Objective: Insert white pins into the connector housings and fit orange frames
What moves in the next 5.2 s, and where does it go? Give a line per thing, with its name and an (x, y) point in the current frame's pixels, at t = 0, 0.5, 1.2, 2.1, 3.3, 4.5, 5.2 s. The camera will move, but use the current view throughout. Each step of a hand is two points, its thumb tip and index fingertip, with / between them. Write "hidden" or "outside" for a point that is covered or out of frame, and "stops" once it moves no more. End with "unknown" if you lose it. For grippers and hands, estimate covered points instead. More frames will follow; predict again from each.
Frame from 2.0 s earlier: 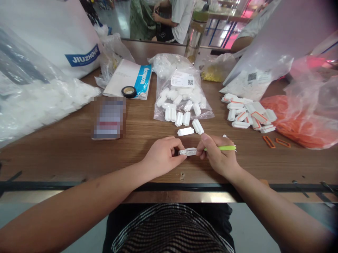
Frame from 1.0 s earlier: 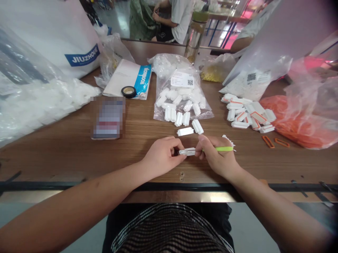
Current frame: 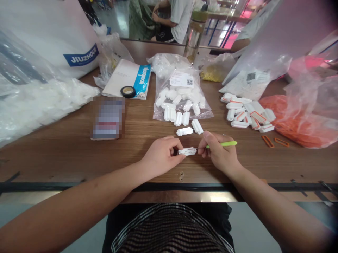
green-handled pick tool: (223, 145) (216, 147) (224, 145) (227, 149) (223, 150) (219, 149) (223, 144)
right hand: (204, 132)/(201, 151) (198, 135)/(199, 154) (204, 132)/(202, 151) (205, 136)/(203, 154) (203, 135)/(202, 154) (200, 136)/(201, 154) (203, 132)/(202, 151)

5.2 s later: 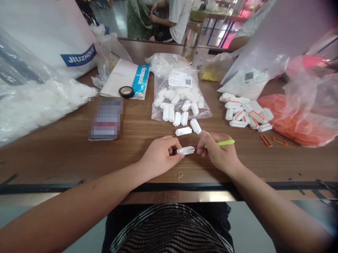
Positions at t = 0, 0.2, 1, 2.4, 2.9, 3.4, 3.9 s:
green-handled pick tool: (221, 143) (227, 141) (215, 148) (227, 147) (225, 144) (218, 144) (226, 143)

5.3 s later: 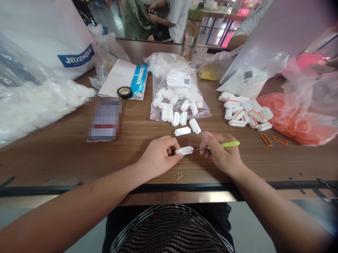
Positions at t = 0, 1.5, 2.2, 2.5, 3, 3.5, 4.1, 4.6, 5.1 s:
green-handled pick tool: (225, 145) (225, 139) (224, 138) (217, 142) (225, 141) (224, 141) (229, 140) (225, 141) (215, 147)
right hand: (203, 132)/(203, 152) (205, 127)/(203, 147) (204, 128)/(203, 146) (200, 130)/(201, 149) (206, 128)/(203, 147) (205, 128)/(203, 147) (208, 128)/(205, 148) (205, 129)/(204, 149) (196, 137)/(201, 155)

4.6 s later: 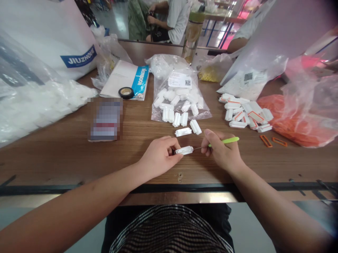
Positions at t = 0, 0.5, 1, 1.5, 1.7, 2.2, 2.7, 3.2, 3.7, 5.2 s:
green-handled pick tool: (225, 142) (215, 148) (225, 144) (227, 146) (224, 146) (247, 134) (251, 153) (247, 158) stops
orange plastic frame: (266, 141) (266, 141) (266, 141) (266, 141) (266, 141) (266, 141) (266, 139) (266, 139) (266, 138) (219, 185)
left hand: (180, 155)/(179, 155) (181, 155)/(180, 155) (181, 155)/(180, 155) (181, 155)/(179, 155) (181, 155)/(179, 155) (180, 155)/(179, 155) (180, 156)/(178, 155) (185, 156)/(186, 151) (184, 156)/(185, 152) (199, 177)/(202, 173)
right hand: (205, 130)/(204, 149) (197, 138)/(202, 155) (204, 131)/(204, 152) (205, 133)/(204, 153) (204, 133)/(204, 154) (224, 120)/(218, 141) (245, 147)/(237, 145) (261, 147)/(252, 141) (266, 142)/(267, 145) (222, 184)/(220, 176)

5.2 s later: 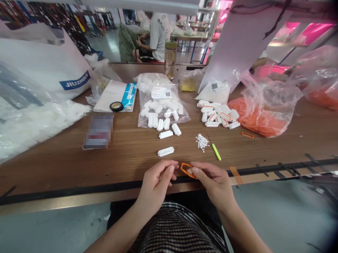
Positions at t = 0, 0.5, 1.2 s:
left hand: (174, 167)/(179, 164) (181, 174)/(180, 169) (181, 172)/(181, 167)
right hand: (193, 171)/(192, 165) (190, 175)/(187, 166) (190, 173)/(188, 175)

